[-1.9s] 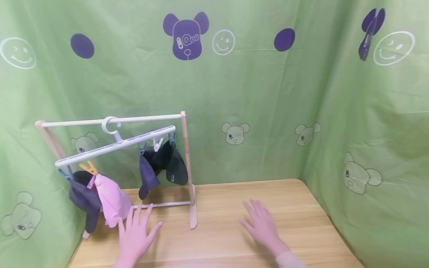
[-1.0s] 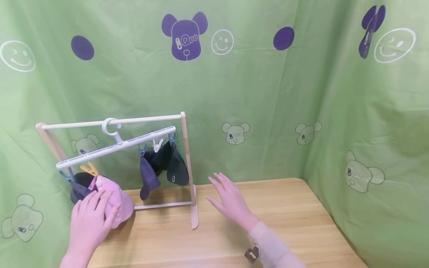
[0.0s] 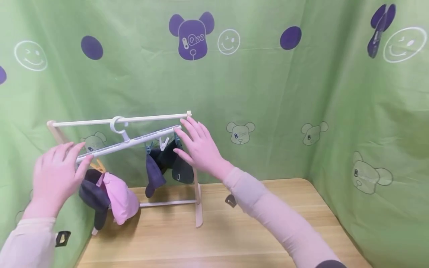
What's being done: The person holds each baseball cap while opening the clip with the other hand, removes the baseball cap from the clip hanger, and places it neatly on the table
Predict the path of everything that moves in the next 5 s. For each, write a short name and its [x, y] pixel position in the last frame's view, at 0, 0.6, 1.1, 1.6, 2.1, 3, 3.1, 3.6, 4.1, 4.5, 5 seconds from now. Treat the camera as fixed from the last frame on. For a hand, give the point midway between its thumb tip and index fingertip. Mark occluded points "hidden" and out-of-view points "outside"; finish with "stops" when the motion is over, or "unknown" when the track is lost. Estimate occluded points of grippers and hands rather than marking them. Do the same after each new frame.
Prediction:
wooden drying rack: [128, 162] [128, 162] [128, 161] [129, 161] [129, 161] [134, 162] [136, 162] [145, 161] [155, 160] [162, 161] [173, 160]
pale blue clip hanger: [127, 144] [127, 144] [127, 144] [127, 144] [127, 143] [134, 143] [136, 143] [145, 142] [154, 141] [162, 140] [172, 140]
dark gray baseball cap: [95, 197] [95, 197] [95, 197] [95, 197] [102, 187] [105, 189] [108, 189] [116, 188] [125, 189] [130, 191] [139, 194]
left hand: [100, 149] [88, 120] [87, 114] [90, 117] [92, 118] [99, 117] [101, 117] [113, 116] [125, 117] [133, 117] [144, 117]
right hand: [186, 138] [172, 115] [170, 117] [173, 122] [174, 122] [182, 122] [184, 121] [194, 119] [204, 118] [212, 117] [224, 116]

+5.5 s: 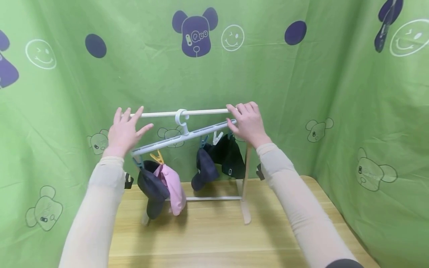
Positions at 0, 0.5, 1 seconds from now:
wooden drying rack: [187, 157] [198, 156] [209, 155]
pale blue clip hanger: [186, 136] [198, 135] [207, 134]
dark gray baseball cap: [153, 188] [164, 186] [174, 185]
right hand: [238, 113] [249, 111] [260, 110]

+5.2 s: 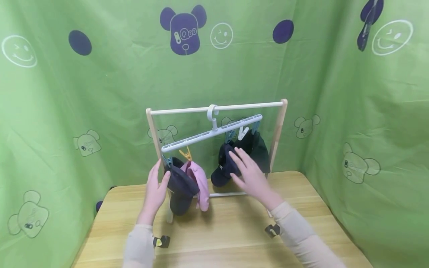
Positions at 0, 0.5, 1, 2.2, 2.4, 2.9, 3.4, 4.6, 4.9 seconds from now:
dark gray baseball cap: [181, 185] [181, 185] [181, 185] [180, 185] [179, 186] [180, 188] [182, 191] [180, 194] [181, 196]
left hand: [175, 164] [178, 172] [179, 176] [183, 177] [183, 177] [183, 177] [184, 180] [185, 184] [185, 184]
right hand: [241, 162] [223, 171] [210, 172] [196, 168] [195, 168] [189, 166] [186, 164] [182, 165] [182, 167]

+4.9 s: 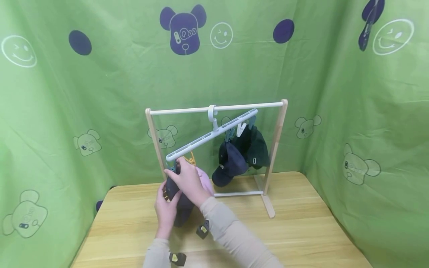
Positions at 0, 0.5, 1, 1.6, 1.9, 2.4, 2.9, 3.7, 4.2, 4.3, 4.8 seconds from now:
dark gray baseball cap: [180, 196] [181, 198] [181, 198] [180, 199] [180, 200] [181, 201] [181, 201] [180, 203] stops
left hand: [185, 184] [187, 186] [185, 187] [184, 188] [184, 189] [184, 189] [185, 190] [183, 193] stops

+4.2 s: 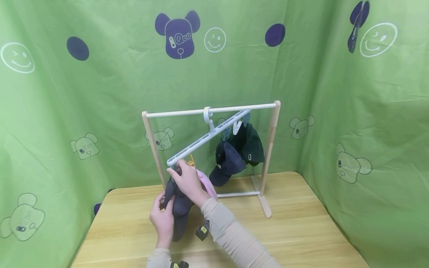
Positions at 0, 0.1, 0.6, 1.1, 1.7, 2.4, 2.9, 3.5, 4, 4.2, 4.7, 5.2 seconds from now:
dark gray baseball cap: [178, 204] [178, 204] [179, 205] [179, 206] [179, 207] [175, 209] [170, 211] [165, 214] [162, 217] [160, 219] [154, 226] [144, 233]
left hand: [181, 193] [181, 193] [182, 194] [182, 195] [182, 196] [178, 198] [173, 200] [167, 203] [164, 206] [163, 208] [160, 214] [157, 223]

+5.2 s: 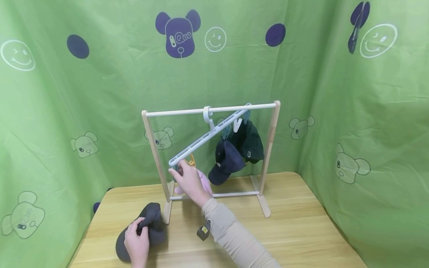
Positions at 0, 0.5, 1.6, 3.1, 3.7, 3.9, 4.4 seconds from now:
dark gray baseball cap: [143, 232] [135, 235] [124, 237] [117, 238] stops
left hand: [156, 221] [151, 226] [144, 233] [137, 236] [133, 236] [132, 236] [135, 231]

